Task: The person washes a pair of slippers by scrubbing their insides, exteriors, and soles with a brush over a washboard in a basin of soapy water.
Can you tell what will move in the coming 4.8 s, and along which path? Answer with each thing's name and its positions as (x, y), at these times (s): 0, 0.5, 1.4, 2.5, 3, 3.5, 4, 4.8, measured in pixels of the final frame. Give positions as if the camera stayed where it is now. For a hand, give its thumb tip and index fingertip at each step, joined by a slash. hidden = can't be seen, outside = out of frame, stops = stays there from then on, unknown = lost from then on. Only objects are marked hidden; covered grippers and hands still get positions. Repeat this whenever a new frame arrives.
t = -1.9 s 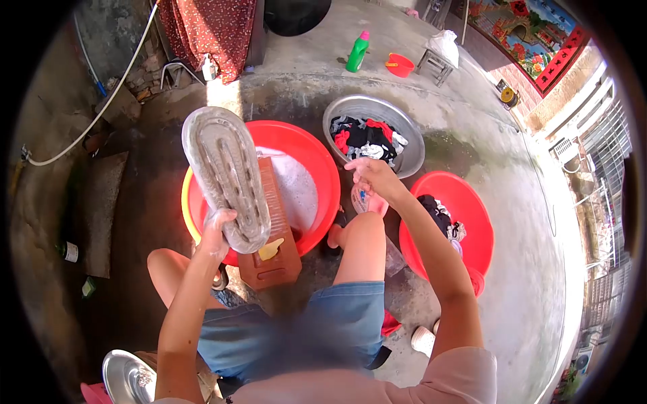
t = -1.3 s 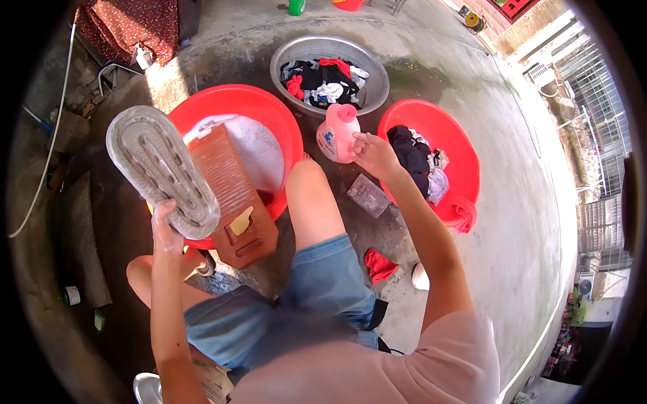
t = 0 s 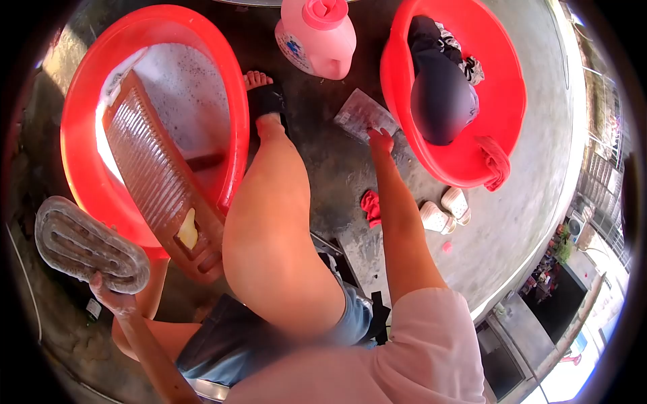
white slide slipper: (91, 245) (92, 238) (119, 224) (118, 198) (64, 229) (42, 293) (36, 263) (39, 241)
pink scrubbing brush: hidden hidden hidden hidden (40, 189) (49, 284) (53, 275) (45, 295)
left hand: (97, 275)/(93, 237) (98, 267)/(94, 235) (119, 246)/(127, 232) (126, 211)/(129, 202) (72, 241)/(75, 220) (42, 303)/(33, 276) (40, 281)/(32, 261) (45, 263)/(42, 241)
right hand: (373, 130)/(376, 128) (386, 140)/(393, 137) (198, 158)/(197, 152) (146, 66)/(147, 63) (58, 199)/(56, 183) (69, 288)/(52, 278) (66, 276)/(48, 268) (62, 287)/(43, 294)

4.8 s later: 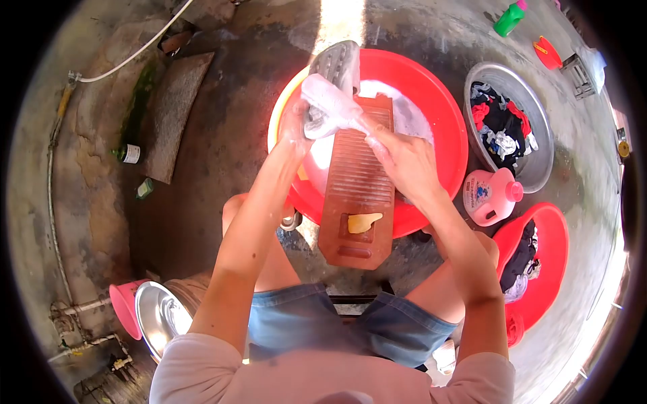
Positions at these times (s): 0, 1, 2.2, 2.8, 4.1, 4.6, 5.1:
white slide slipper: (332, 83) (311, 87) (344, 84) (339, 90) (333, 84) (332, 94) (323, 94)
pink scrubbing brush: (337, 105) (333, 121) (349, 105) (334, 123) (330, 106) (325, 105) (371, 84)
left hand: (308, 92)/(324, 85) (308, 94)/(318, 89) (315, 106)/(330, 104) (314, 106)/(330, 103) (316, 107)/(327, 102) (339, 108)/(357, 108) (318, 108)/(335, 105)
right hand: (377, 140)/(364, 110) (366, 148)/(360, 120) (386, 134)/(385, 108) (372, 145)/(373, 118) (361, 145)/(367, 114) (356, 142)/(360, 122) (388, 132)/(377, 104)

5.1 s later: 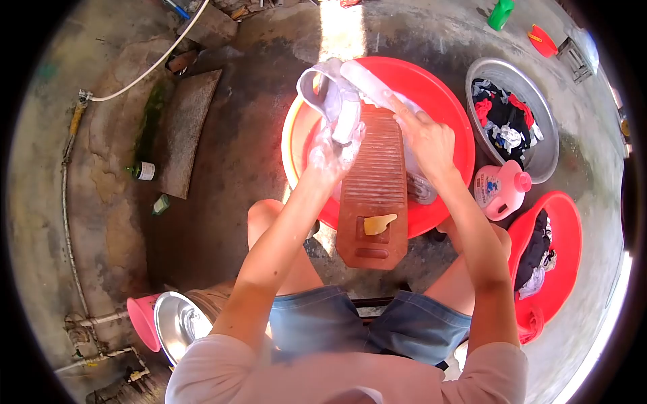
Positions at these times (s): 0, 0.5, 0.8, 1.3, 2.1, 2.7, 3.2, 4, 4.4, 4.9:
white slide slipper: (332, 101) (336, 93) (352, 94) (356, 88) (355, 95) (354, 102) (369, 103) (364, 104) (387, 121) (311, 106)
pink scrubbing brush: (374, 88) (352, 103) (381, 81) (370, 89) (411, 70) (424, 62) (351, 128) (366, 112) (407, 70) (364, 115)
left hand: (328, 114)/(343, 111) (343, 115)/(354, 114) (342, 119)/(359, 116) (330, 119)/(353, 123) (327, 132)/(352, 131) (319, 136)/(332, 138) (326, 136)/(337, 141) (330, 133)/(338, 128) (368, 158)/(353, 134) (308, 107)/(331, 102)
right hand: (394, 131)/(381, 106) (385, 150)/(372, 127) (392, 143)/(381, 119) (401, 129)/(394, 105) (421, 117)/(421, 90) (430, 114)/(432, 85) (396, 145)/(390, 118) (404, 131)/(401, 104) (411, 114)/(427, 90) (392, 143)/(385, 123)

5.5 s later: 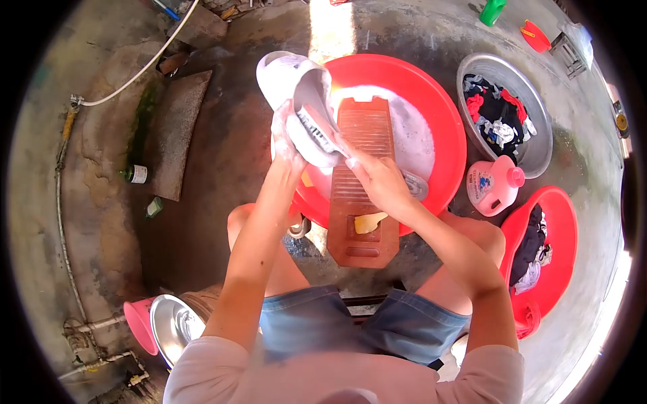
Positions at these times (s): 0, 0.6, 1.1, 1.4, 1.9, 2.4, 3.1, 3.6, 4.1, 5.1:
white slide slipper: (301, 104) (296, 99) (312, 97) (322, 90) (310, 81) (312, 82) (301, 82) (318, 82) (328, 86) (320, 84)
pink scrubbing brush: (322, 130) (338, 125) (332, 119) (334, 120) (343, 127) (346, 126) (343, 135) (318, 131) (325, 122) (333, 123)
left hand: (292, 104)/(316, 98) (282, 106)/(308, 94) (300, 111)/(323, 99) (288, 102)/(323, 92) (277, 94)/(314, 90) (277, 98)/(314, 94) (277, 97)/(310, 90) (283, 96)/(325, 90) (282, 99)/(322, 94) (320, 111)/(336, 104)
right hand: (350, 152)/(340, 126) (363, 157)/(349, 131) (362, 153)/(349, 126) (367, 157)/(353, 130) (371, 164)/(354, 138) (375, 154)/(362, 131) (371, 154)/(358, 133) (362, 150)/(344, 125) (366, 154)/(351, 130) (362, 145)/(359, 119)

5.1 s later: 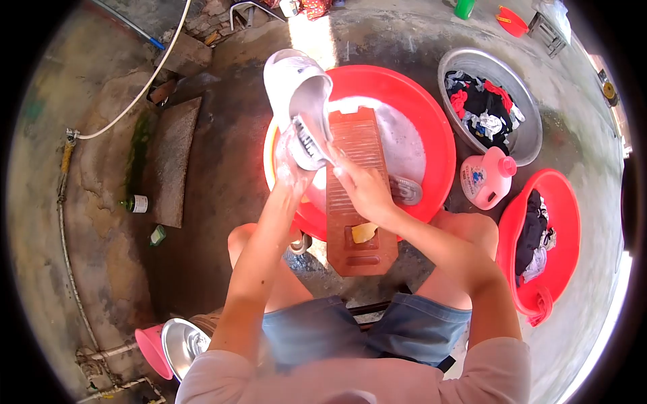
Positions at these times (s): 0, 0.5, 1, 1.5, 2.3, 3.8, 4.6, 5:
white slide slipper: (299, 104) (342, 132) (323, 136) (337, 148) (277, 115) (266, 101) (267, 98) (272, 98)
pink scrubbing brush: (314, 139) (380, 140) (374, 141) (360, 91) (302, 156) (307, 151) (311, 155) (325, 140)
left hand: (301, 130)/(317, 120) (334, 167)/(338, 144) (291, 141)/(293, 133) (290, 137)/(346, 132) (265, 129)/(294, 114) (262, 135)/(280, 110) stops
right hand: (345, 158)/(339, 133) (369, 149)/(369, 143) (396, 152)/(388, 137) (359, 139)/(357, 127) (345, 181)/(334, 168) (346, 173)/(332, 155) (350, 173)/(338, 153) (355, 168)/(342, 147)

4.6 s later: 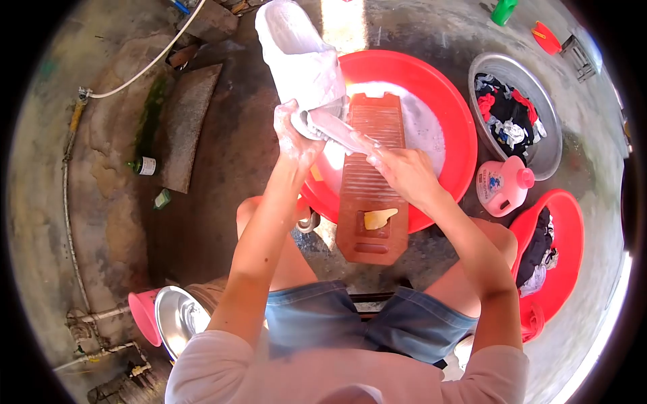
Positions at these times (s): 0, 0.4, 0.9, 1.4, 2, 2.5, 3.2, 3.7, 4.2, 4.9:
white slide slipper: (302, 66) (308, 67) (319, 70) (308, 67) (319, 68) (348, 57) (319, 69) (320, 75) (307, 74) (290, 85)
pink scrubbing brush: (340, 131) (357, 119) (354, 125) (360, 113) (345, 127) (347, 127) (361, 111) (345, 132) (351, 119) (341, 139)
left hand: (292, 102)/(318, 81) (289, 102)/(317, 82) (298, 104)/(324, 84) (295, 101)/(321, 80) (298, 100)/(328, 84) (314, 97)/(330, 85) (310, 106)/(312, 98) (309, 109)/(317, 103) (309, 108)/(316, 100) (320, 115)/(309, 99)
right hand: (379, 156)/(369, 134) (384, 152)/(373, 129) (385, 150)/(374, 127) (385, 143)/(377, 116) (374, 156)/(359, 127) (382, 157)/(368, 133) (395, 141)/(384, 117) (387, 152)/(378, 130) (382, 143)/(375, 116) (379, 151)/(370, 129)

